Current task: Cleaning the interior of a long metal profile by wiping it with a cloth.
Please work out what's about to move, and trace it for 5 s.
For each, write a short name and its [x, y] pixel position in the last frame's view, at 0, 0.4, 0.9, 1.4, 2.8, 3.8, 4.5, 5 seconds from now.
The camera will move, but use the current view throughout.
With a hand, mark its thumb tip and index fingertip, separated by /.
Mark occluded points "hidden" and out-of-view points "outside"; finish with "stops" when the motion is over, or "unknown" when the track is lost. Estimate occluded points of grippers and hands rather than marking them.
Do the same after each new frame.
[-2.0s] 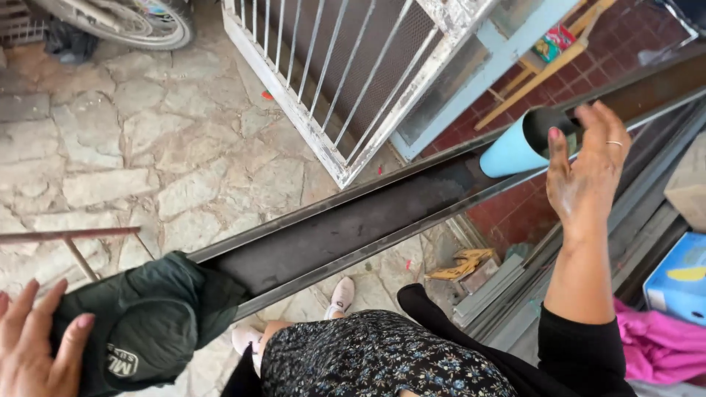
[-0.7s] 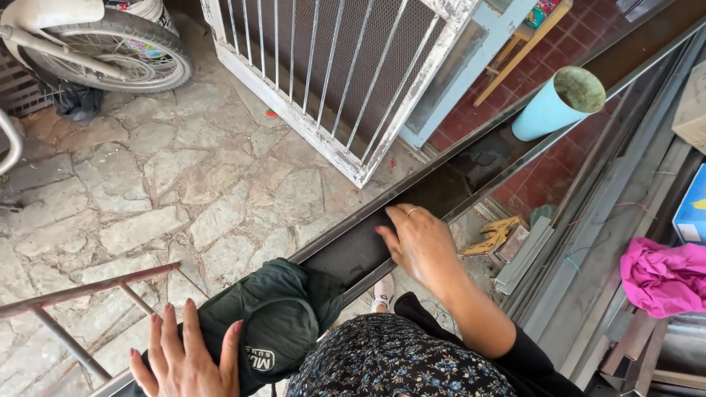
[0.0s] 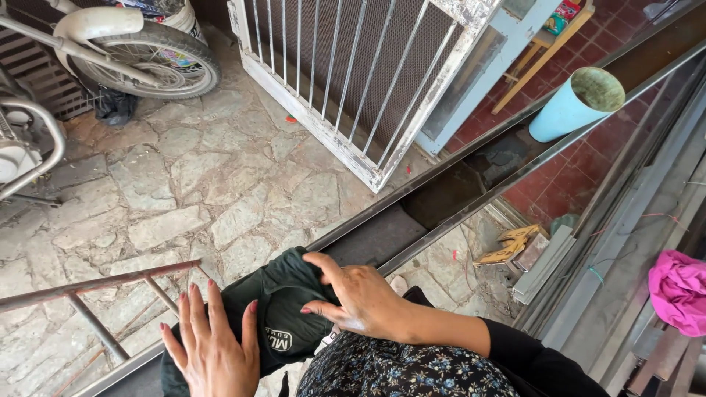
dark green cloth: [270, 314] [512, 266] [551, 275] [591, 244] [563, 232] [524, 268] [516, 263] [514, 258]
small dark scouring pad: [425, 205] [425, 205] [443, 195] [456, 189] [441, 199] [457, 184] [446, 198] hidden
left hand: [255, 308]/[211, 285] [231, 319]/[194, 277] [440, 237]/[453, 215] [448, 215]/[458, 183] [439, 225]/[447, 192] [450, 206]/[470, 179] [429, 216]/[448, 195] [463, 188]/[492, 164]
right hand: [304, 311]/[308, 257] [597, 301]/[584, 252] [653, 257]/[644, 234] [665, 233]/[653, 212] [619, 215]/[600, 196] [565, 259]/[553, 239] [550, 254]/[541, 234] [546, 246]/[535, 229]

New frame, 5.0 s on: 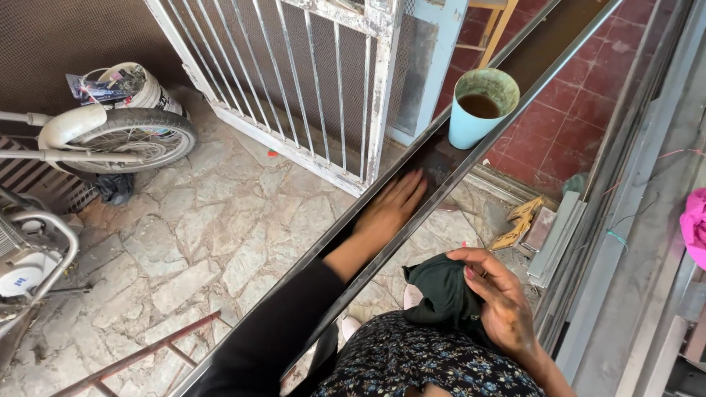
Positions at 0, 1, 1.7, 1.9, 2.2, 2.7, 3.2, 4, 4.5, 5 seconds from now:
dark green cloth: [443, 291] [454, 289] [439, 283] [437, 283] [441, 289] [443, 284] [450, 298] [450, 304] [463, 295] [472, 295]
small dark scouring pad: hidden hidden [378, 229] [374, 236] [367, 246] [367, 224] [372, 222] [384, 223] [386, 217] [388, 211]
left hand: [399, 213]/[421, 182] [369, 237]/[400, 215] [352, 259]/[395, 231] [346, 261]/[392, 232] [330, 276]/[380, 242] [365, 257]/[383, 224] [345, 254]/[384, 219] [387, 241]/[382, 206] [380, 238]/[403, 211] [385, 239]/[396, 207]
right hand: [468, 276]/[456, 257] [475, 276]/[462, 260] [456, 266]/[443, 251] [454, 265]/[439, 252] [459, 268]/[445, 254] [465, 271]/[451, 257] [468, 282]/[454, 269] [469, 288]/[454, 272] [477, 280]/[459, 264] [480, 275]/[464, 256]

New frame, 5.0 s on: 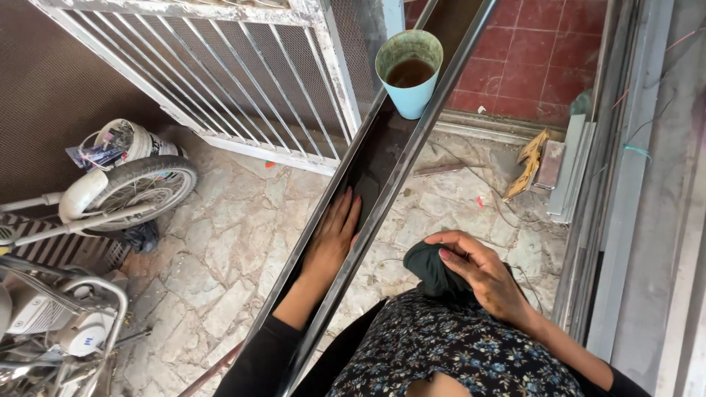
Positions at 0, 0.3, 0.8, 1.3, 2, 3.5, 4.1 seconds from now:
dark green cloth: [437, 271] [450, 263] [452, 250] [440, 257] [427, 268] [401, 276] [386, 282]
small dark scouring pad: [354, 203] [367, 181] [357, 192] [345, 199] [331, 219] [343, 244] hidden
left hand: [359, 230]/[360, 197] [352, 211]/[370, 176] [368, 214]/[357, 181] [365, 223]/[356, 188] [358, 240]/[345, 205] [338, 278]/[348, 248] [349, 260]/[356, 226]
right hand: [441, 249]/[423, 234] [459, 247]/[441, 235] [459, 232]/[442, 224] [449, 239]/[432, 229] [436, 250]/[421, 241] [411, 255]/[399, 245] [397, 259]/[386, 250]

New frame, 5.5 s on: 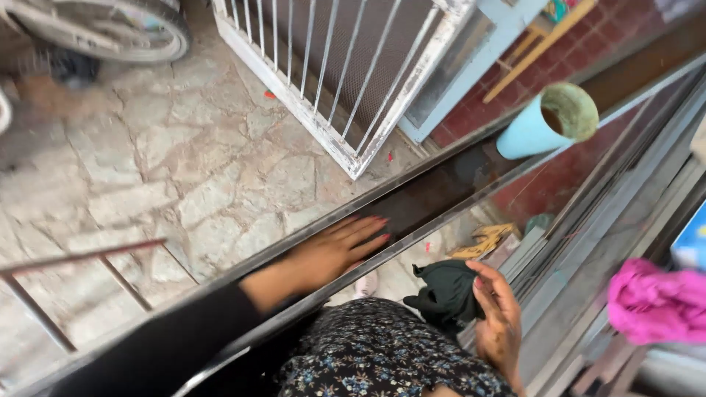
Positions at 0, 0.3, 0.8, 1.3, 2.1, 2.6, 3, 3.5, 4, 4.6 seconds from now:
dark green cloth: [446, 292] [431, 298] [421, 294] [435, 289] [433, 276] [444, 282] [442, 274] [442, 284] [444, 285] [440, 278]
small dark scouring pad: [376, 226] [357, 249] [367, 244] [334, 261] [367, 239] [369, 241] hidden hidden hidden hidden
left hand: [365, 261]/[388, 237] [348, 279]/[368, 250] [351, 276]/[375, 249] [319, 294]/[344, 266] [351, 265]/[378, 242] [354, 265]/[377, 237] [390, 234]/[419, 213] [399, 242]/[421, 220] [379, 257]/[404, 240] [392, 229]/[424, 205]
right hand: [478, 283]/[469, 267] [468, 285]/[462, 269] [458, 280]/[451, 264] [473, 275]/[469, 257] [469, 258]/[462, 243] [479, 265]/[473, 250] [476, 257]/[469, 244] [473, 267]/[463, 254] [471, 267]/[460, 253] [459, 262]/[450, 249]

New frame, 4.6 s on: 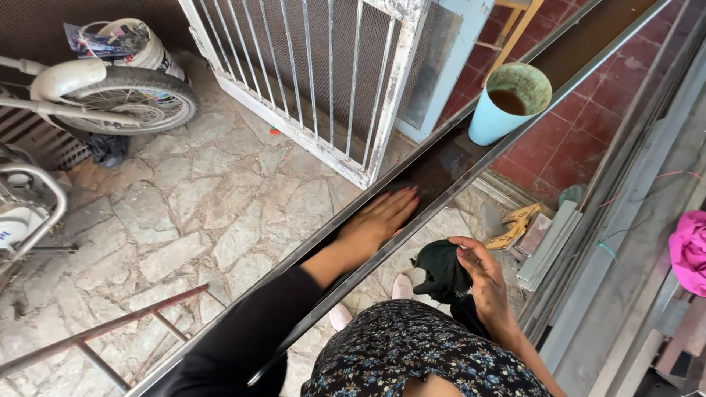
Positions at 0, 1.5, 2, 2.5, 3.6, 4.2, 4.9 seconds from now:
dark green cloth: [445, 273] [455, 285] [462, 289] [440, 278] [430, 282] [420, 286] [428, 276]
left hand: [388, 235]/[413, 206] [396, 234]/[395, 195] [372, 248]/[385, 210] [357, 254]/[383, 218] [307, 312]/[323, 273] [338, 266]/[378, 238] [344, 261]/[389, 244]
right hand: [459, 255]/[449, 243] [475, 265]/[466, 251] [483, 269]/[473, 256] [463, 262]/[454, 248] [452, 266]/[444, 251] [437, 270]/[427, 255] [444, 256]/[435, 244]

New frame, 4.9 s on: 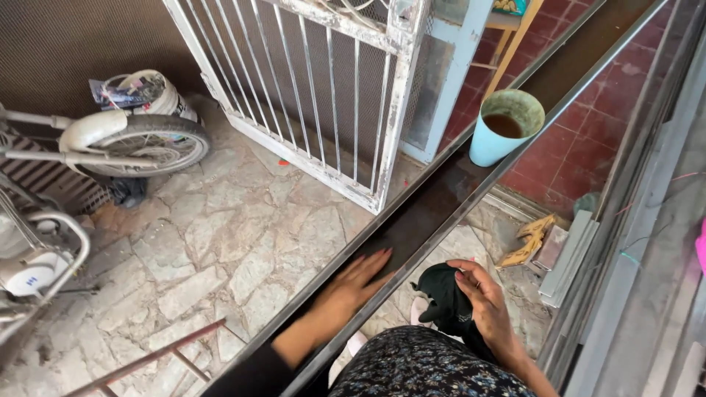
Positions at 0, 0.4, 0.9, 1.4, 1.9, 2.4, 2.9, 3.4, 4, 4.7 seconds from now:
dark green cloth: [445, 296] [445, 284] [458, 275] [483, 284] [490, 274] [489, 275] [454, 298] [432, 333] [415, 363] [416, 367]
small dark scouring pad: hidden hidden hidden [389, 234] [387, 236] [361, 275] [360, 278] [335, 301] [319, 317] [390, 248]
left hand: [359, 288]/[402, 267] [376, 268]/[414, 242] [405, 248]/[418, 210] [398, 259]/[394, 223] [361, 271]/[397, 232] [355, 315]/[368, 277] [363, 309]/[370, 274] [339, 336]/[348, 298] [321, 354]/[331, 317] [350, 282]/[398, 259]
right hand: [458, 274]/[448, 263] [456, 264]/[445, 253] [474, 260]/[463, 249] [500, 264]/[489, 252] [505, 255]/[491, 244] [504, 256]/[491, 246] [471, 280]/[462, 267] [453, 316]/[445, 301] [440, 351]/[435, 333] [433, 351]/[427, 336]

